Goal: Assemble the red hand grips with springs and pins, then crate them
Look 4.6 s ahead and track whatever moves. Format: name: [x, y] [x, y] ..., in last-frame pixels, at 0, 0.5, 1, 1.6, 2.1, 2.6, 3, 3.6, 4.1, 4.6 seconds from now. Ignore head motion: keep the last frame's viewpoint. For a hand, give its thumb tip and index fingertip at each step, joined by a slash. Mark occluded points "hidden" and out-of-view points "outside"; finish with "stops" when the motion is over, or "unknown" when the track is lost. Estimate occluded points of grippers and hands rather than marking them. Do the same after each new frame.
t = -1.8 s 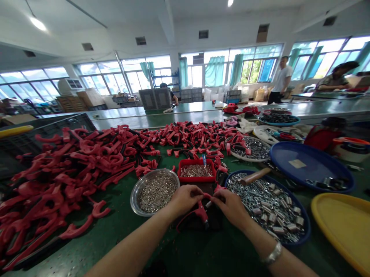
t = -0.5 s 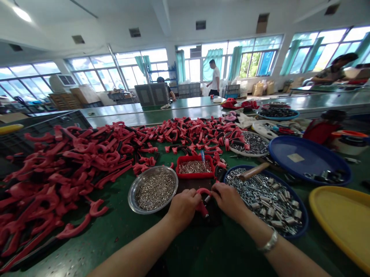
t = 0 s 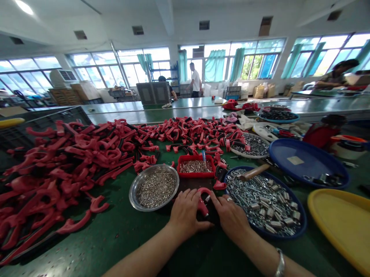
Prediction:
red hand grip with hooked head and spring: [202, 205] [201, 206] [202, 202] [203, 206] [194, 199] stops
blue-handled pick tool: [204, 157] [204, 157] [204, 157] [204, 157] [204, 157] [202, 152] [211, 173] [208, 182] [204, 176] [210, 179]
left hand: [213, 227]/[200, 192] [208, 225]/[202, 202] [203, 192]/[192, 197] [197, 198]/[193, 194] [187, 186]/[189, 184] [169, 189]/[168, 189] [189, 205]/[187, 191] [193, 214]/[185, 197] [194, 214]/[185, 197] [194, 218]/[185, 196]
right hand: [222, 209]/[210, 193] [221, 207]/[209, 198] [209, 192]/[209, 192] [207, 194]/[208, 195] [204, 180]/[204, 183] [199, 155]/[201, 153] [204, 177]/[207, 177] [200, 184]/[203, 183] [195, 180]/[201, 178] [200, 183]/[206, 180]

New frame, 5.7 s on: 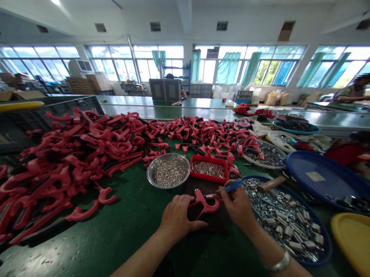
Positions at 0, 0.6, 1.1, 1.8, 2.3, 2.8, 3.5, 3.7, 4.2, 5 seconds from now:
blue-handled pick tool: [232, 187] [219, 192] [213, 189] [231, 155] [218, 160] stops
left hand: [206, 224]/[194, 199] [204, 224]/[194, 199] [204, 224]/[195, 199] [205, 220]/[196, 198] [175, 175]/[174, 174] [171, 174]/[171, 173] [203, 197]/[201, 198] [204, 198]/[201, 198] [203, 198]/[201, 198] [210, 191]/[209, 196]
right hand: [220, 188]/[225, 186] [211, 195]/[211, 193] [205, 194]/[205, 191] [227, 160]/[230, 155] [194, 165]/[195, 162] [176, 171]/[177, 167] [219, 190]/[216, 191] [220, 194]/[216, 194] [224, 199]/[216, 199] [212, 192]/[210, 195]

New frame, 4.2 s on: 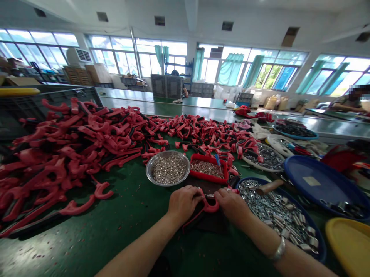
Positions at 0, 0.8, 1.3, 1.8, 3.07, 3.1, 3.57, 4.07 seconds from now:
left hand: [203, 197]/[200, 197] [211, 190]/[209, 195] [206, 194]/[204, 199] [197, 194]/[195, 193] [203, 197]/[204, 198] [203, 197]/[204, 198] [204, 203]/[206, 200] [207, 210]/[210, 203]
right hand: [223, 199]/[215, 199] [213, 192]/[211, 195] [208, 197]/[206, 198] [208, 198]/[206, 200] [216, 219]/[206, 205] [217, 219]/[206, 205] [221, 223]/[211, 209] [269, 185]/[265, 185]

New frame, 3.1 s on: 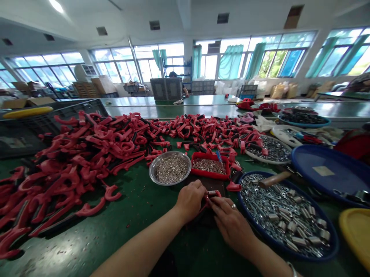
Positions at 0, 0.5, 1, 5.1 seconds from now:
left hand: [204, 193]/[206, 194] [205, 199]/[207, 196] [207, 205]/[211, 198] [236, 206]/[237, 192]
right hand: [218, 214]/[207, 201] [222, 217]/[212, 204] [271, 177]/[267, 177] [265, 153]/[266, 150]

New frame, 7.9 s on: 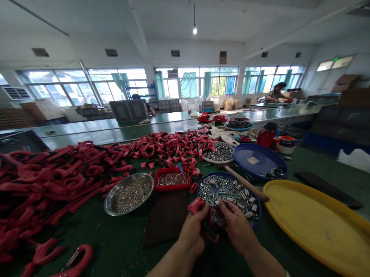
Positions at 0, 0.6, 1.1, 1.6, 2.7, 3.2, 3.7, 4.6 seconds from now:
straight red and black grip handle: [203, 219] [197, 245] [198, 246] [187, 238] [200, 234] [198, 220] [196, 217] [178, 224]
steel coil spring: hidden [204, 208] [203, 223] [188, 219] [201, 207] [200, 209] [197, 208] [181, 207]
left hand: [209, 206]/[205, 204] [203, 226]/[203, 229] [203, 260]/[200, 248] [187, 213]/[193, 227] [198, 208]/[204, 217] [202, 212]/[204, 216] [198, 209]/[203, 215] [177, 223]/[186, 229]
right hand: [219, 202]/[217, 203] [206, 210]/[203, 206] [202, 219]/[203, 223] [226, 186]/[228, 184] [208, 212]/[205, 210] [215, 208]/[216, 206] [260, 167]/[263, 166] [192, 243]/[177, 227]

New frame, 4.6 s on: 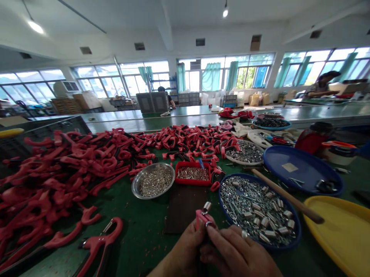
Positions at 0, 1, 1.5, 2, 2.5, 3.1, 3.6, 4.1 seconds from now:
straight red and black grip handle: [204, 223] [198, 230] [195, 229] [197, 231] [199, 233] [196, 240] [196, 237] [207, 237]
steel coil spring: [207, 206] [195, 210] [190, 209] [190, 209] [195, 210] [196, 211] [197, 212] [208, 216]
left hand: [203, 222]/[211, 230] [206, 218]/[205, 223] [202, 219]/[204, 219] [205, 224]/[204, 222] [209, 226]/[207, 225] [205, 222]/[207, 221] [205, 221]/[205, 226] [222, 256]/[209, 241]
right hand: [220, 248]/[206, 228] [212, 212]/[215, 238] [207, 210]/[218, 244] [212, 208]/[216, 238] [210, 211]/[215, 239] [208, 226]/[213, 229] [213, 219]/[215, 240] [218, 219]/[216, 226]

